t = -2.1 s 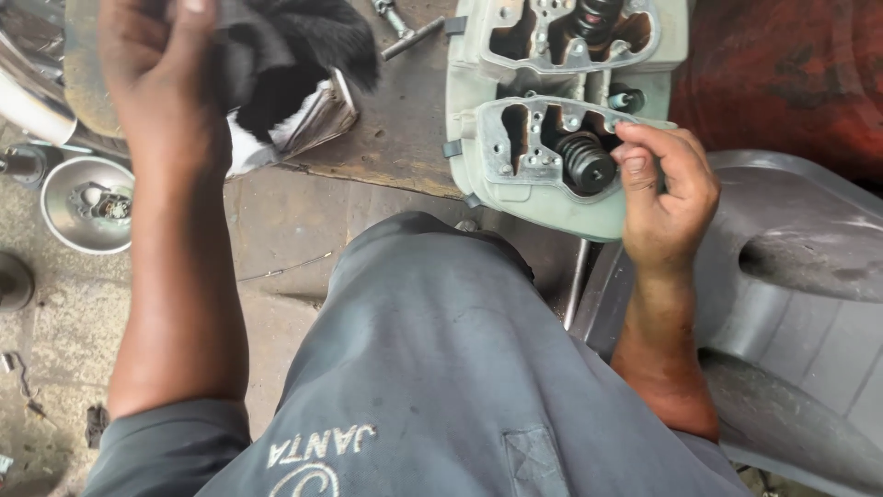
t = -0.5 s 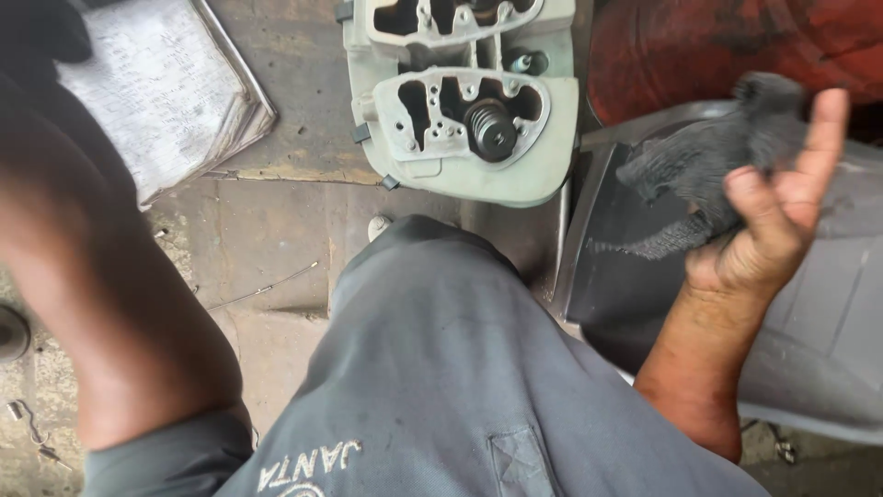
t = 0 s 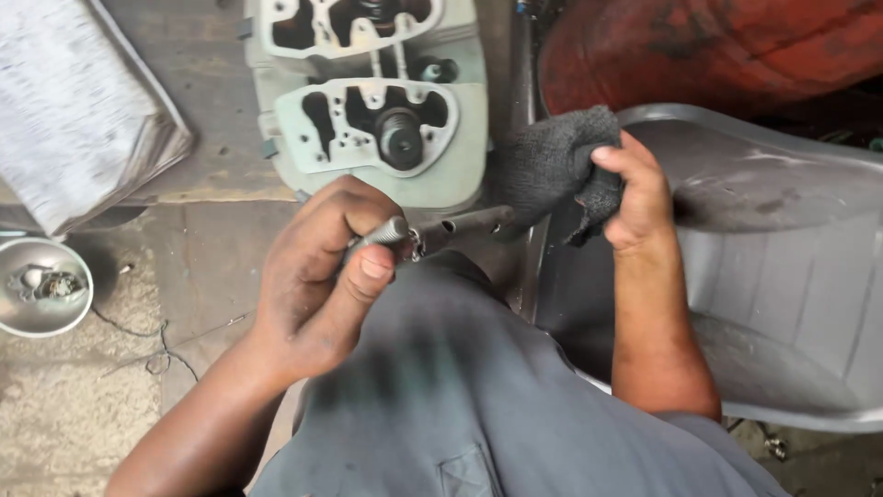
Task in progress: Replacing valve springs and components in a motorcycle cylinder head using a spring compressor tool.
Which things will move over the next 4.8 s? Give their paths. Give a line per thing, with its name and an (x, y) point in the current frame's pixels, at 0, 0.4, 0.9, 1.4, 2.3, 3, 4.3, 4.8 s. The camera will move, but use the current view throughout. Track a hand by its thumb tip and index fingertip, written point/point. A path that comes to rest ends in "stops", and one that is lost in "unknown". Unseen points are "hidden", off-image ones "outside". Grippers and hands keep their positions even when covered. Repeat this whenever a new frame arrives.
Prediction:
dark grey rag: (555, 168) (541, 108) (524, 214) (588, 240) (552, 268) (615, 235) (530, 343) (537, 326)
metal T-handle valve spring tool: (441, 232) (447, 193) (405, 219) (552, 329) (622, 310) (674, 323) hidden hidden
left hand: (390, 254)/(391, 254) (375, 195)/(396, 193) (361, 165)/(393, 185) (460, 240)/(488, 234) (434, 233)/(423, 191) unknown
right hand: (604, 144)/(590, 124) (521, 194)/(539, 163) (538, 238)/(599, 135) (559, 259)/(557, 214) (594, 316)/(557, 248) (635, 295)/(614, 227) (524, 449)/(529, 346) (546, 423)/(538, 316)

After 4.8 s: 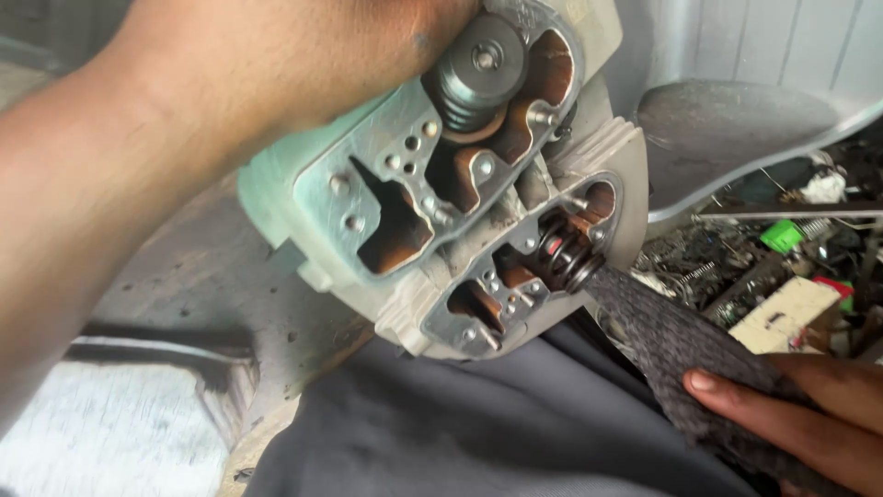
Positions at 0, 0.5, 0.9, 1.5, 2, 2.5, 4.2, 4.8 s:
dark grey rag: (690, 359) (727, 294) (707, 261) (680, 257) (692, 253) (697, 272) outside outside
metal T-handle valve spring tool: hidden hidden (868, 351) (815, 330) (810, 328) (808, 347) outside outside
right hand: (759, 461)/(701, 369) (797, 363)/(762, 281) (763, 307)/(754, 225) (725, 298)/(712, 227) (722, 298)/(717, 223) (723, 316)/(715, 239) outside outside

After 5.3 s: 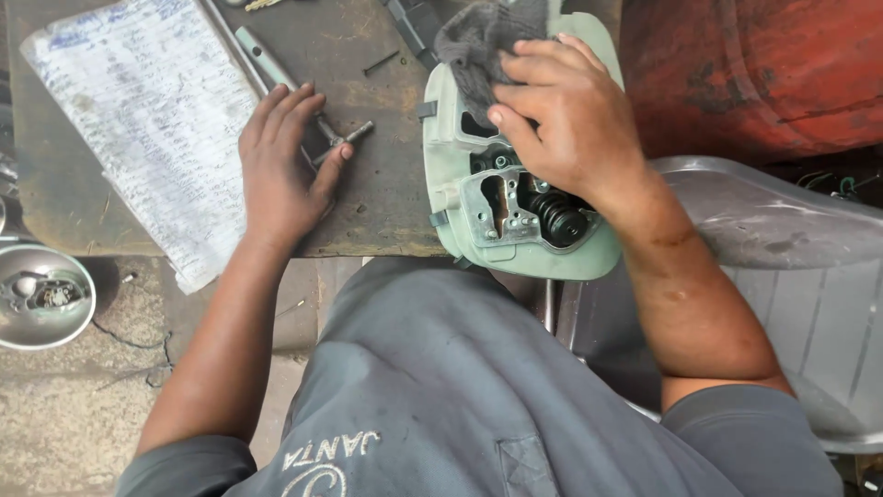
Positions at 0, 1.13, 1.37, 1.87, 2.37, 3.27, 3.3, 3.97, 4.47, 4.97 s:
dark grey rag: (483, 48) (633, 70) (582, 69) (508, 154) (610, 161) (651, 221) (640, 219) (608, 241) (603, 237) (596, 236)
right hand: (494, 112)/(498, 91) (665, 54)/(672, 62) (587, 82)/(595, 61) (553, 168)/(523, 154) (626, 174)/(600, 152) (641, 228)/(665, 214) (631, 223)/(660, 204) (565, 224)/(605, 211) (571, 222)/(603, 206) (566, 224)/(598, 208)

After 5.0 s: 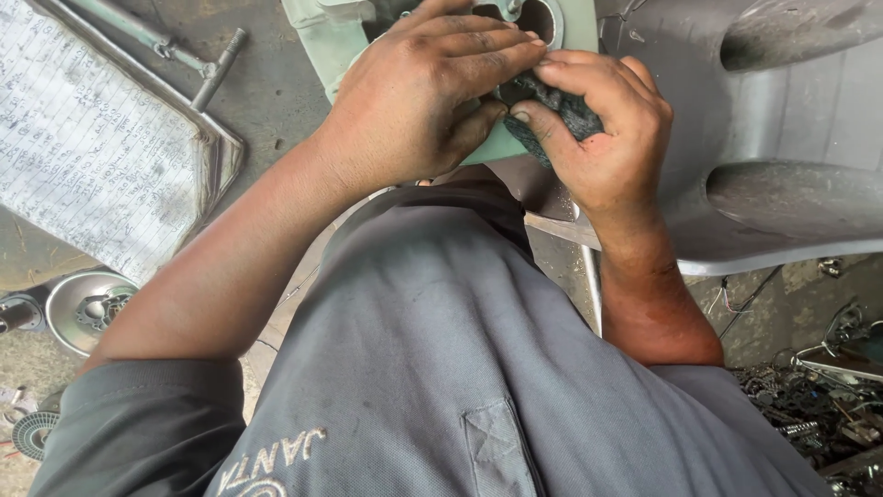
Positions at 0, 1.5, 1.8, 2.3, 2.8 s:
dark grey rag: (555, 113) (569, 99) (570, 97) (561, 117) (555, 121)
left hand: (501, 114)/(538, 43) (498, 117)/(528, 44) (501, 120)/(516, 42) (511, 124)/(517, 47) (499, 125)/(511, 59)
right hand: (515, 110)/(545, 74) (529, 80)/(554, 61) (534, 88)/(543, 59) (508, 101)/(524, 85) (503, 107)/(532, 90)

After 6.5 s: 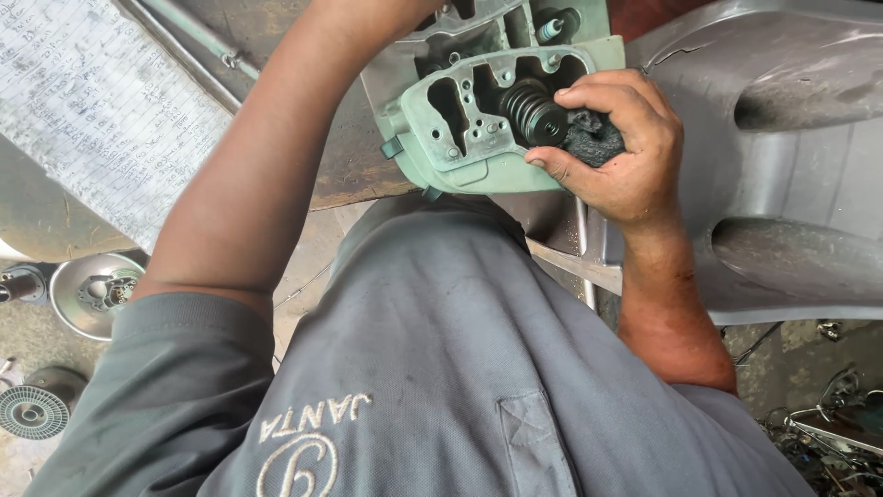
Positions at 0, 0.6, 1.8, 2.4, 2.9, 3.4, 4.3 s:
dark grey rag: (593, 135) (586, 135) (595, 140) (455, 174) (500, 185) (494, 175) (429, 131)
right hand: (521, 161)/(565, 99) (515, 165)/(564, 97) (630, 111)/(608, 78) (495, 175)/(504, 115) (454, 14)/outside outside outside

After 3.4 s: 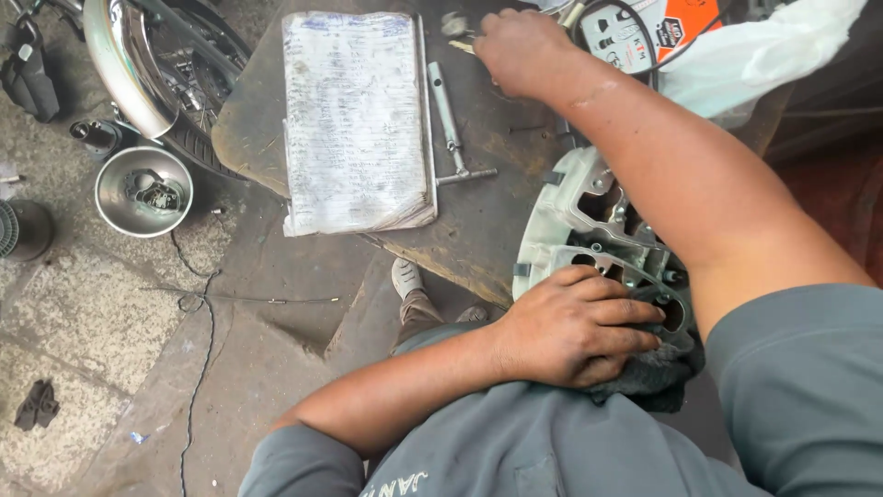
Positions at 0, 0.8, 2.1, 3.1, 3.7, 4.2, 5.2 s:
dark grey rag: (648, 370) (625, 309) (620, 310) (629, 316) (618, 316) (632, 308) (624, 302)
bunch of keys: (464, 33) hidden (665, 281) (670, 302) (679, 305) (682, 299) (647, 286)
left hand: (617, 358)/(652, 343) (594, 301)/(616, 289) (599, 296)/(625, 281) (601, 298)/(655, 268) (609, 325)/(633, 297) (618, 288)/(675, 256) (601, 265)/(664, 254)
right hand: (502, 78)/(494, 55) (821, 131)/(776, 146) (665, 287)/(662, 274) (647, 310)/(653, 298) (657, 303)/(667, 292) (656, 294)/(673, 291) (633, 284)/(656, 286)

